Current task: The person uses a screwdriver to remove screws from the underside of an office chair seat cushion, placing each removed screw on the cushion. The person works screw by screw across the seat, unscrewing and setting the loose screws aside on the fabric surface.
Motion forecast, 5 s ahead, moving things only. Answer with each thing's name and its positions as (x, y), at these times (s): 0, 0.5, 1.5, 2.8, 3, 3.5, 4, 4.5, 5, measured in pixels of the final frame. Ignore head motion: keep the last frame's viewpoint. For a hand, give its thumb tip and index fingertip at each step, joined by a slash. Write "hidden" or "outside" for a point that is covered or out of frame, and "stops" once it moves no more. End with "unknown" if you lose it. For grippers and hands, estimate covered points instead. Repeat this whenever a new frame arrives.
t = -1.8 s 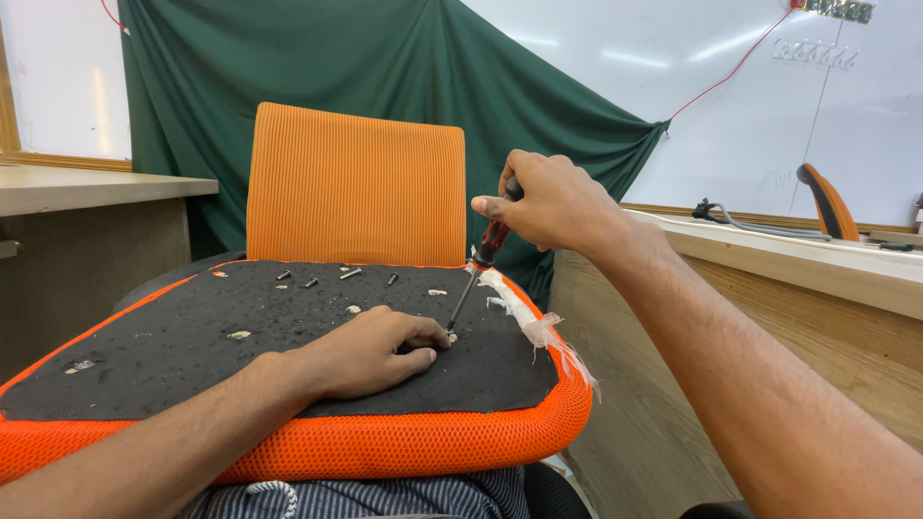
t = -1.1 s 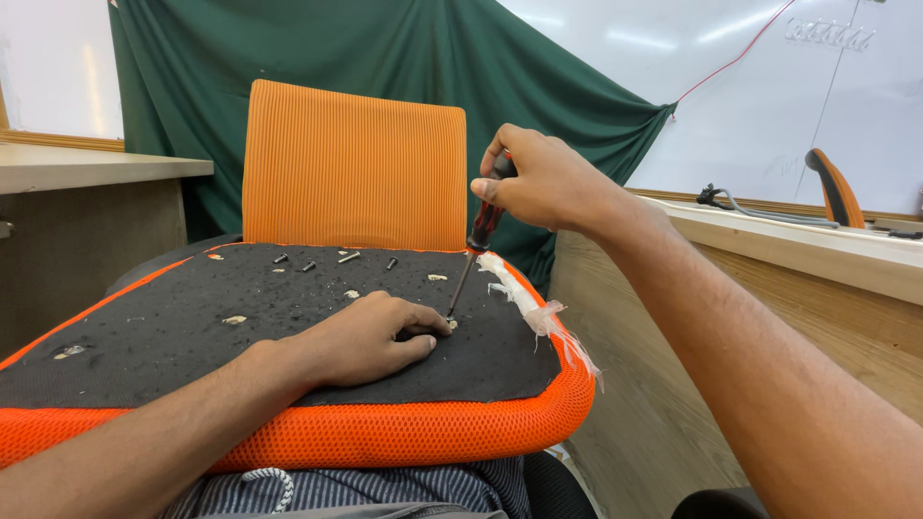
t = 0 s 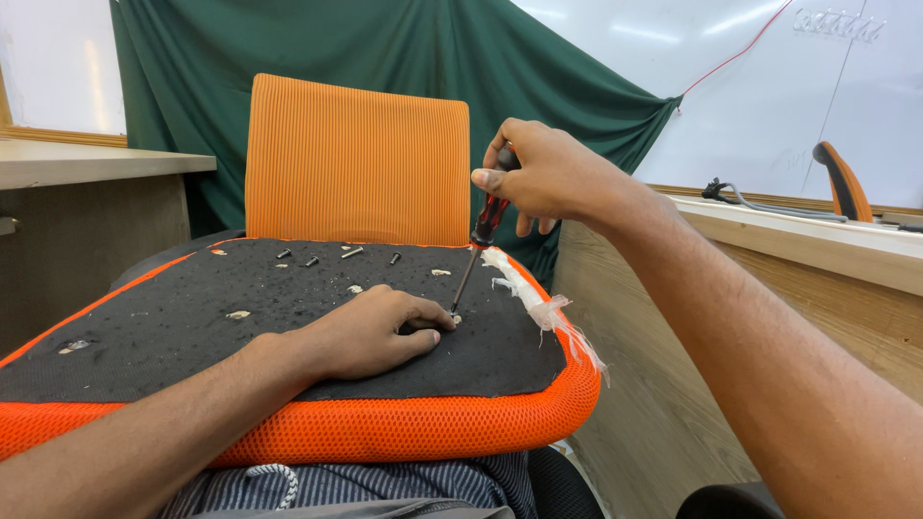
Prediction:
left hand: (431, 339)/(451, 325) (433, 340)/(450, 325) (419, 330)/(429, 323) (431, 332)/(437, 313) stops

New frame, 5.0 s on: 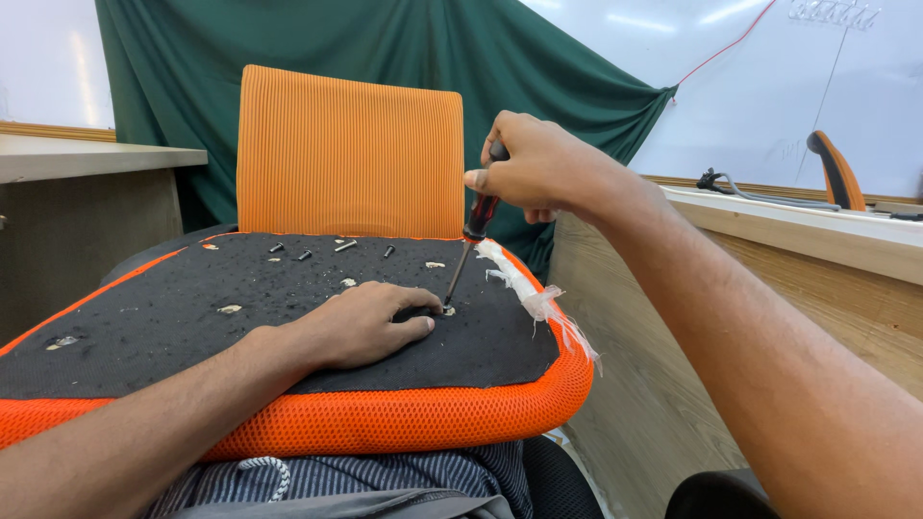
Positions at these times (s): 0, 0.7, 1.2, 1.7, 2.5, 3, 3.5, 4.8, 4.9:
right hand: (470, 175)/(503, 165) (470, 182)/(494, 166) (470, 166)/(502, 161) (467, 166)/(486, 158) (471, 180)/(496, 162) (468, 182)/(490, 167) (453, 176)/(485, 164) (469, 171)/(506, 166) (473, 169)/(500, 155)

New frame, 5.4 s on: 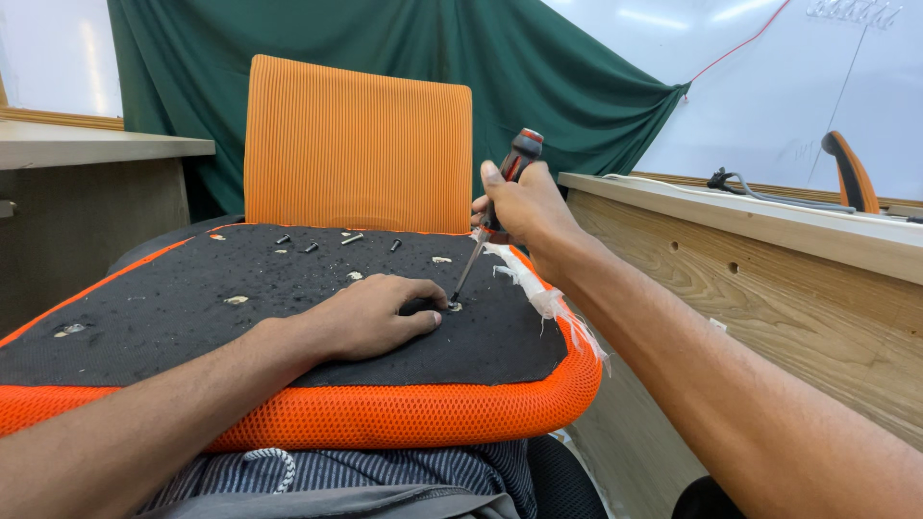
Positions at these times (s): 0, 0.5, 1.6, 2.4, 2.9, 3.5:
right hand: (485, 175)/(494, 189) (477, 204)/(493, 210) (484, 207)/(482, 203) (488, 205)/(492, 204) (487, 208)/(487, 202) (483, 209)/(507, 221)

